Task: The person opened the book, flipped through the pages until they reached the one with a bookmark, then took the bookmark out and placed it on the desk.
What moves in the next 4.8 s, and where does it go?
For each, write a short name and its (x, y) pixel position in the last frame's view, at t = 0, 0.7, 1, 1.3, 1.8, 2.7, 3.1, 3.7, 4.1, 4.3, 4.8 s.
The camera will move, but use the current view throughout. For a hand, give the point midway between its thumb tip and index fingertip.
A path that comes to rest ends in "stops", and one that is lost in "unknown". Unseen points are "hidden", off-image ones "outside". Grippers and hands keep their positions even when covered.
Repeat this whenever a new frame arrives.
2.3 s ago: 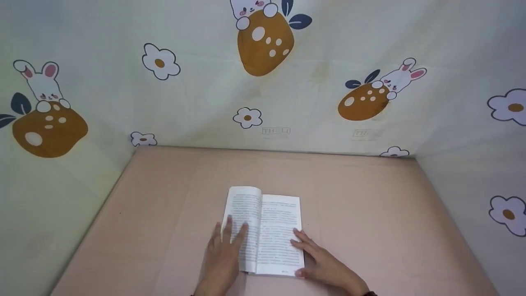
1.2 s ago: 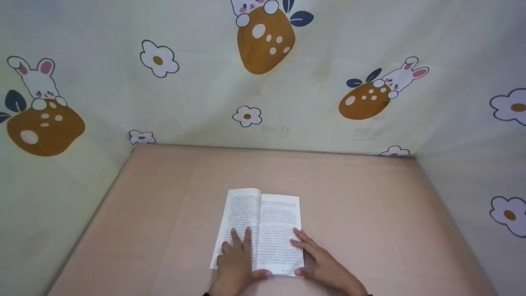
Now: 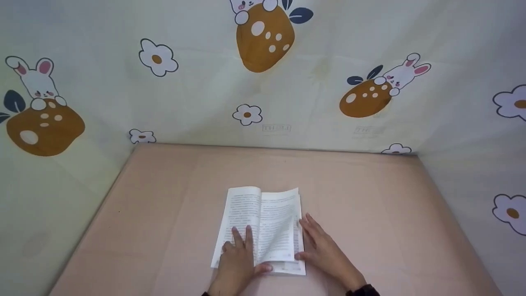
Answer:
left hand: (257, 250) (236, 245) (230, 240) (233, 251) (243, 251) (267, 256) (270, 260) (264, 256) (259, 247) (252, 244) (228, 244)
right hand: (295, 240) (292, 246) (292, 246) (291, 247) (289, 256) (289, 256) (289, 250) (292, 245) (290, 252) stops

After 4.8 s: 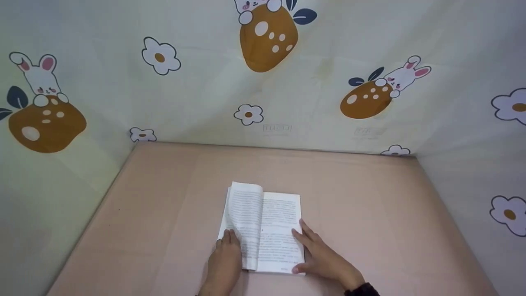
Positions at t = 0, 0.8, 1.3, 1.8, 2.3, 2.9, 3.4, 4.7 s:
left hand: (228, 243) (243, 245) (250, 252) (263, 249) (267, 251) (267, 257) (267, 254) (233, 246)
right hand: (290, 252) (290, 252) (291, 253) (290, 254) (292, 252) (290, 250) (291, 239) (291, 246)

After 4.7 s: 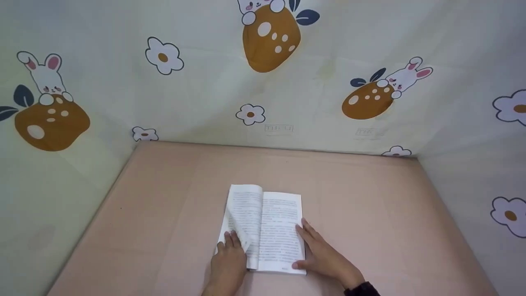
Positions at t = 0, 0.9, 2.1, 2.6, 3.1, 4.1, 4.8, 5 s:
left hand: (233, 246) (237, 241) (268, 251) (268, 255) (262, 251) (233, 246) (238, 243) (239, 246)

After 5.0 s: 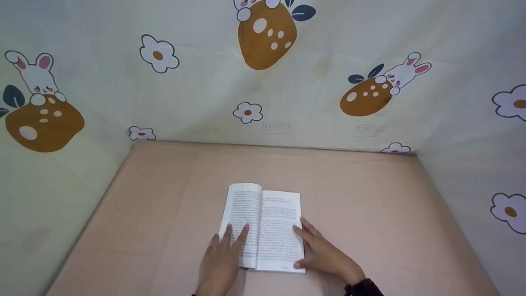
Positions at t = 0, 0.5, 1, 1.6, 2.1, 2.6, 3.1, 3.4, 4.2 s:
left hand: (237, 246) (250, 248) (258, 248) (260, 252) (260, 252) (257, 245) (242, 248) (226, 247) (249, 243)

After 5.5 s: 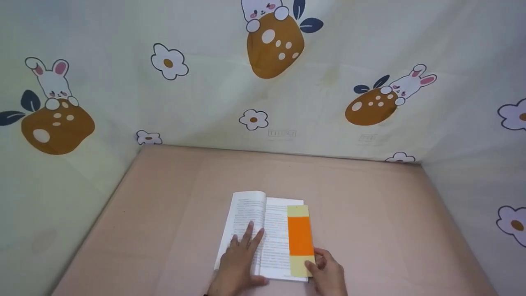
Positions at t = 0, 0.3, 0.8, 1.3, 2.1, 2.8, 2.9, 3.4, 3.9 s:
paperback book: (263, 236) (263, 236) (263, 236) (263, 236) (263, 237) (269, 234) (272, 234) (278, 235) (280, 238)
orange and yellow bookmark: (301, 240) (329, 242) (340, 246) stops
right hand: (307, 258) (336, 263) (353, 271) (350, 271) (351, 267) (295, 247) (291, 247) (290, 241) (301, 251)

